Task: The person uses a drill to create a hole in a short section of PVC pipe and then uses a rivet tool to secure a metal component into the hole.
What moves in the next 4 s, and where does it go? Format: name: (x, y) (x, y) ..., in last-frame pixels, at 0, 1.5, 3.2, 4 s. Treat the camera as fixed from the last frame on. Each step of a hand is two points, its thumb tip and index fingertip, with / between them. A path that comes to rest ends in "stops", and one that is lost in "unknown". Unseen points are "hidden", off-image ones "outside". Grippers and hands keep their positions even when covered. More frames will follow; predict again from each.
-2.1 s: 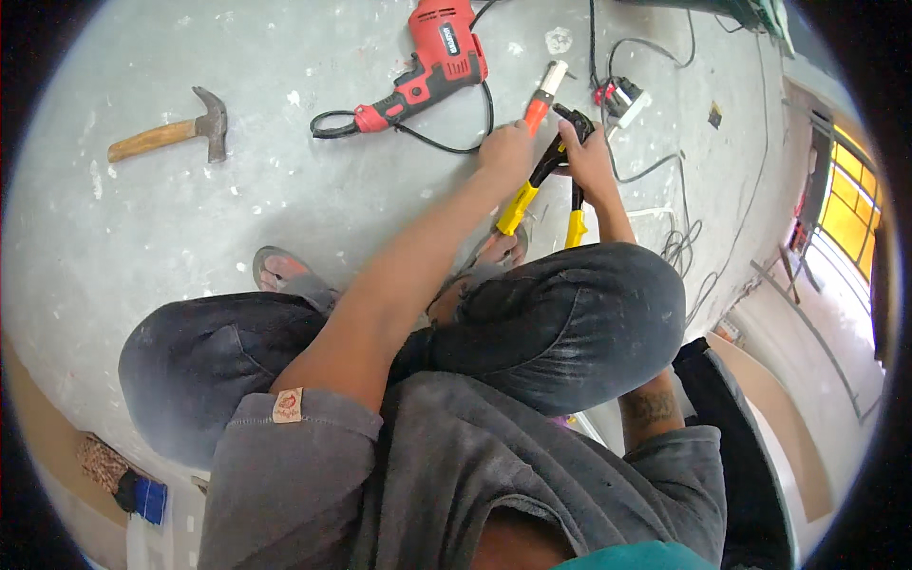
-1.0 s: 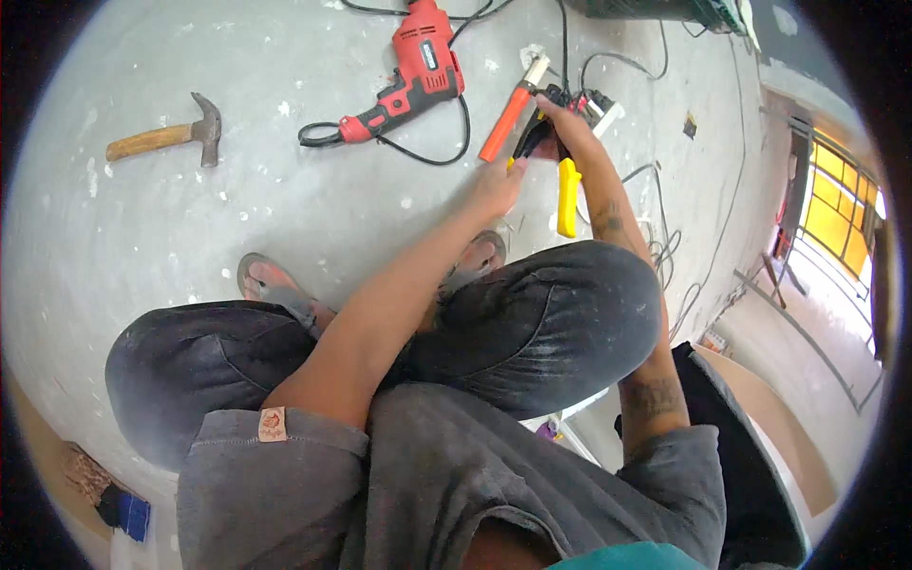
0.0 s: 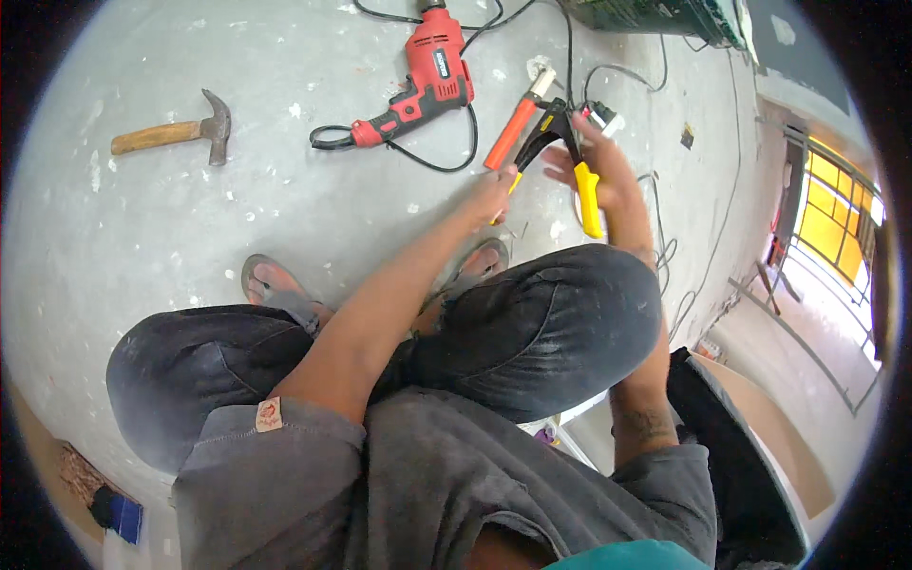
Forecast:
black hand riveter with yellow handles: (550, 142) (544, 147) (533, 146) (537, 159)
left hand: (511, 163)/(511, 194) (518, 167)/(516, 203) (528, 173)/(524, 195) (532, 217)/(517, 204)
right hand: (571, 117)/(558, 135) (541, 127)/(542, 156) (514, 128)/(514, 143) (520, 137)/(527, 157)

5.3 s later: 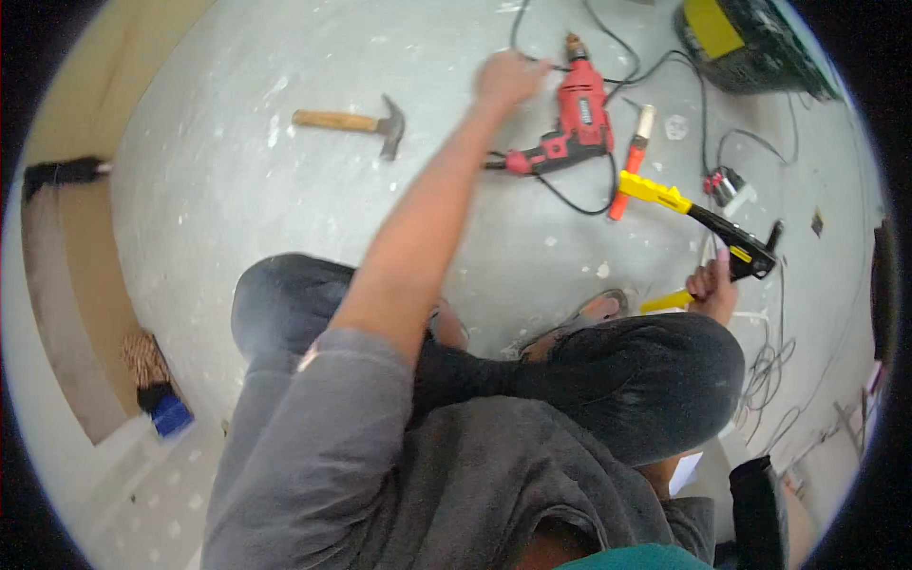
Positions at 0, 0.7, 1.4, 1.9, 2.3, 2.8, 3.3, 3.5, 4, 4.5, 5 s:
black hand riveter with yellow handles: (717, 239) (690, 272) (667, 302) (674, 368) (698, 382) (695, 339) (692, 260) (675, 244) (685, 252) (684, 252) (692, 247)
red and black corded drill: (576, 125) (551, 109) (415, 67) (439, 64) (431, 61) stops
small metal rivet: hidden hidden hidden hidden hidden hidden (692, 180) (714, 180) (731, 205) (735, 208) (747, 200)
left hand: (558, 67)/(527, 72) (575, 98)/(517, 79) (421, 40)/(383, 47) (470, 74)/(458, 56) (629, 304)/(630, 296) (643, 298)/(642, 289) (700, 155)/(700, 159) (717, 165)/(715, 169) (731, 184)/(729, 185) (739, 191)/(736, 189) (753, 179)/(751, 177)
right hand: (718, 244)/(716, 271) (683, 280)/(676, 298) (664, 312)/(661, 321) (701, 381)/(694, 373) (718, 409)/(693, 402) (717, 360)/(701, 359) (704, 261)/(693, 289) (699, 251)/(686, 278) (709, 259)/(687, 287) (706, 257)/(693, 282) (714, 251)/(700, 277)

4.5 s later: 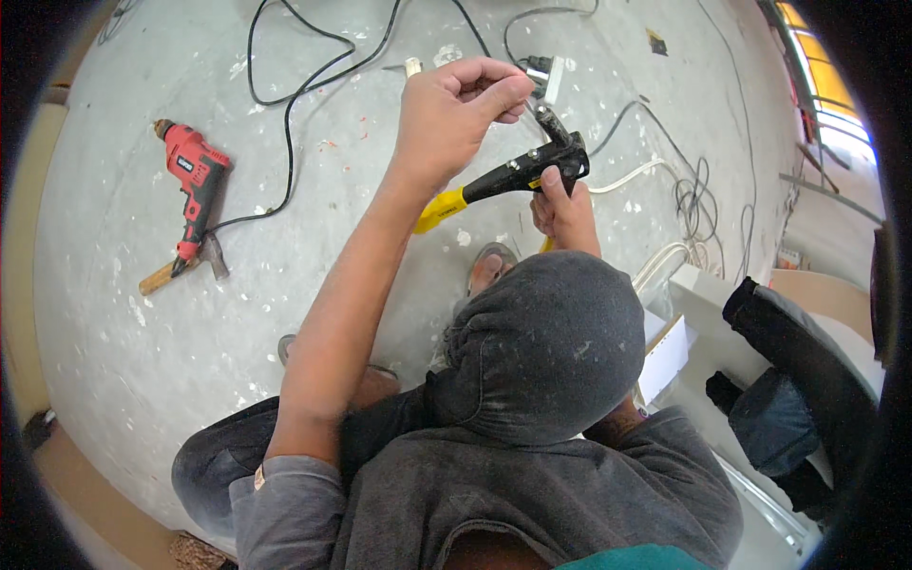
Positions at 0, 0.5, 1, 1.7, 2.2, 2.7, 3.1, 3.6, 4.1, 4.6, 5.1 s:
black hand riveter with yellow handles: (516, 175) (519, 166) (524, 169) (625, 138) (489, 146) (474, 143) stops
orange and white PVC pipe piece: (413, 68) (413, 68) (413, 68) (413, 68) (413, 68) (413, 68) (413, 68) (413, 68) (413, 68) (335, 121) (367, 106)
small metal rivet: (530, 100) (533, 83) (543, 95) (678, 55) (442, 97) (431, 101) hidden hidden hidden hidden hidden
left hand: (520, 80)/(519, 79) (522, 57)/(523, 55) (543, 75)/(536, 71) (583, 148)/(535, 138) (471, 169)/(491, 196) (457, 168)/(483, 195) (461, 167)/(491, 190) (463, 168)/(492, 190) (469, 169)/(497, 195) (437, 145)/(422, 152) (453, 151)/(440, 156)
right hand: (542, 165)/(547, 195) (544, 155)/(550, 186) (552, 156)/(553, 189) (684, 150)/(623, 91) (470, 133)/(474, 125) (453, 127)/(464, 123) (451, 125)/(467, 119) (441, 112)/(474, 103) (442, 111)/(476, 97) (448, 115)/(471, 94) (452, 123)/(473, 103)

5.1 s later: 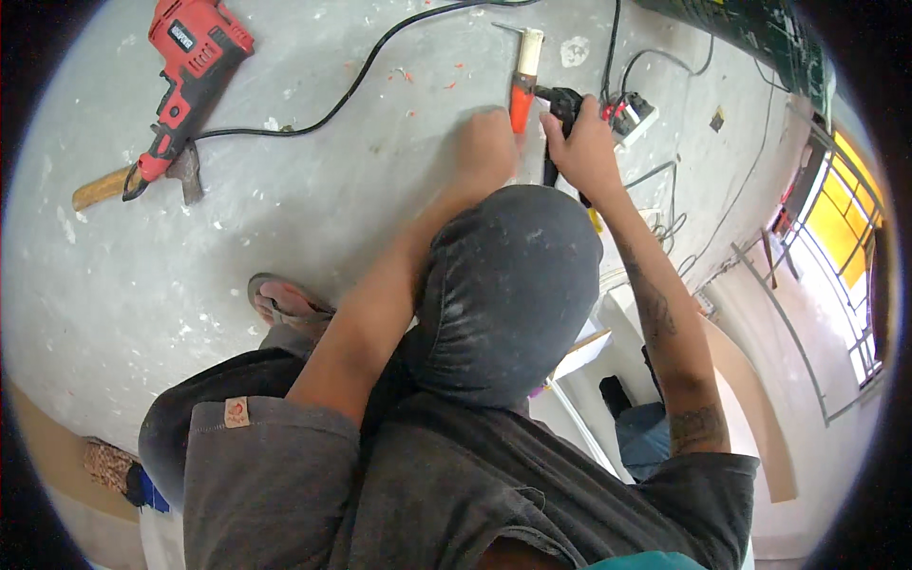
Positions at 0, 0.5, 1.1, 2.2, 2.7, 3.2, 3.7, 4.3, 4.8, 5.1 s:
black hand riveter with yellow handles: (559, 150) (567, 148) (540, 132) (554, 129) (553, 124) (560, 126) (554, 124) (559, 124) (563, 122) (540, 122)
orange and white PVC pipe piece: (522, 97) (528, 91) (507, 85) (535, 73) stops
left hand: (522, 138)/(505, 133) (536, 128)/(517, 125) (510, 121)/(493, 134) (526, 144)/(542, 175) (527, 147)/(526, 169) (534, 146)/(541, 170) (528, 145)/(535, 180) (523, 144)/(529, 173) (530, 155)/(528, 180) (538, 153)/(531, 171)
right hand: (544, 119)/(575, 113) (560, 100)/(568, 110) (527, 83)/(555, 90) (527, 88)/(531, 116) (529, 98)/(533, 116) (534, 85)/(540, 104) (532, 101)/(535, 112) (560, 89)/(548, 116) (570, 96)/(569, 123) (528, 103)/(529, 114)

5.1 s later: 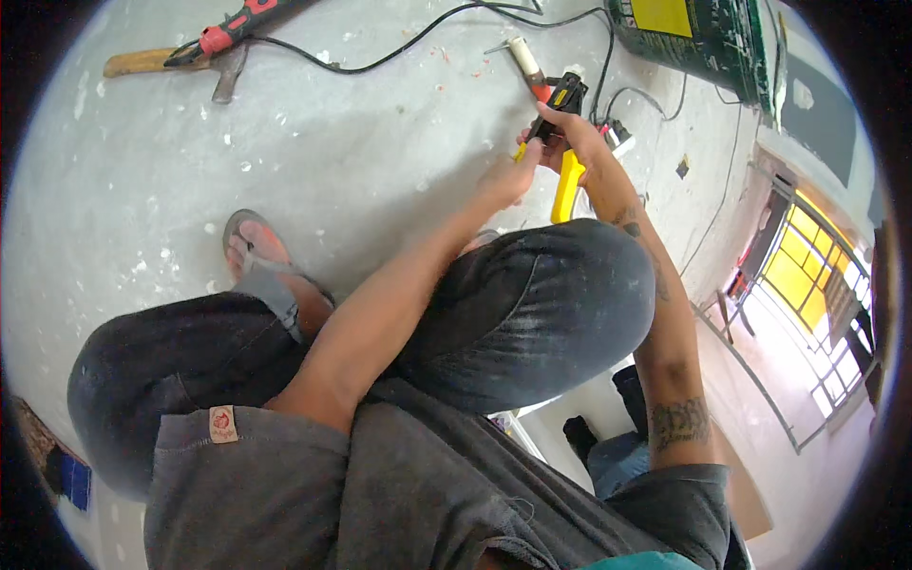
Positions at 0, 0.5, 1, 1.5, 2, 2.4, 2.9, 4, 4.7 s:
black hand riveter with yellow handles: (551, 128) (549, 137) (583, 175) (611, 230) (584, 221) (567, 215) (572, 220) (597, 273) (600, 241)
orange and white PVC pipe piece: (540, 88) (540, 88) (540, 88) (540, 88) (539, 85) (577, 123) (529, 104) (505, 103) (505, 103)
left hand: (548, 150)/(533, 176) (558, 190)/(527, 186) (559, 221)/(544, 207) (547, 235)/(529, 224) (556, 107)/(530, 106) (558, 133)/(554, 132) (523, 110)/(505, 117) (522, 234)/(523, 229) (602, 168)/(604, 154)
right hand: (546, 109)/(542, 122) (540, 98)/(540, 119) (586, 153)/(574, 163) (617, 247)/(613, 266) (572, 230)/(591, 227) (514, 226)/(523, 226) (539, 223)/(565, 228) (626, 285)/(608, 255) (628, 251)/(603, 219)

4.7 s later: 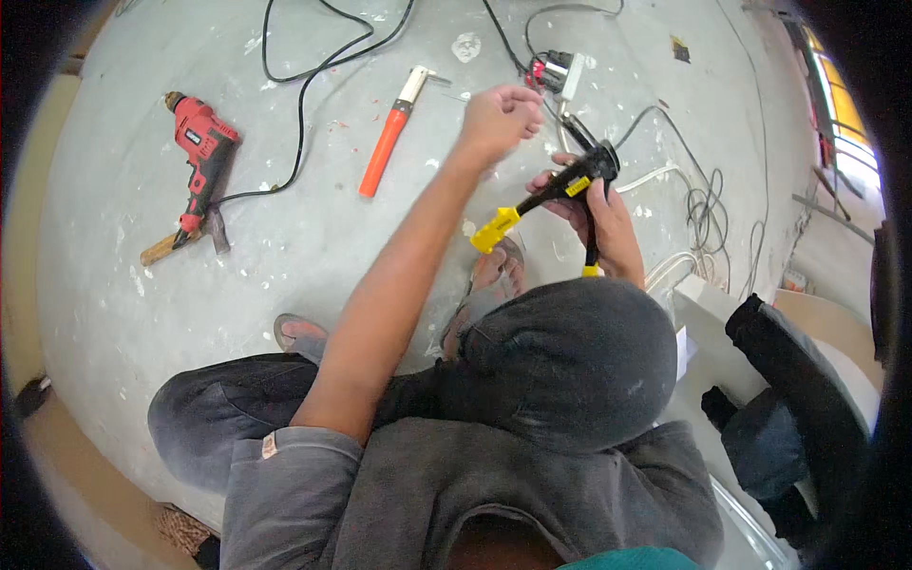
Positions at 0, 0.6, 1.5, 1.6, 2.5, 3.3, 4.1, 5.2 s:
black hand riveter with yellow handles: (564, 188) (567, 189) (555, 185) (555, 184) (555, 180) (488, 165) (563, 200) (588, 201)
orange and white PVC pipe piece: (392, 131) (392, 131) (392, 131) (392, 131) (392, 131) (423, 114) (419, 139) (419, 139)
small metal rivet: (549, 108) (549, 165) (534, 98) (534, 98) (543, 97) (453, 100) hidden hidden
left hand: (529, 110)/(528, 95) (542, 169)/(561, 159) (518, 91)/(521, 92) (520, 90)/(524, 89) (536, 88)/(545, 88) (417, 136)/(410, 134) (468, 131)/(467, 131) (485, 120)/(484, 116)
right hand: (597, 178)/(559, 161) (593, 177)/(559, 165) (601, 165)/(541, 155) (605, 163)/(543, 153) (605, 155)/(544, 148) (490, 120)/(480, 136) (598, 166)/(557, 168) (630, 176)/(590, 178)

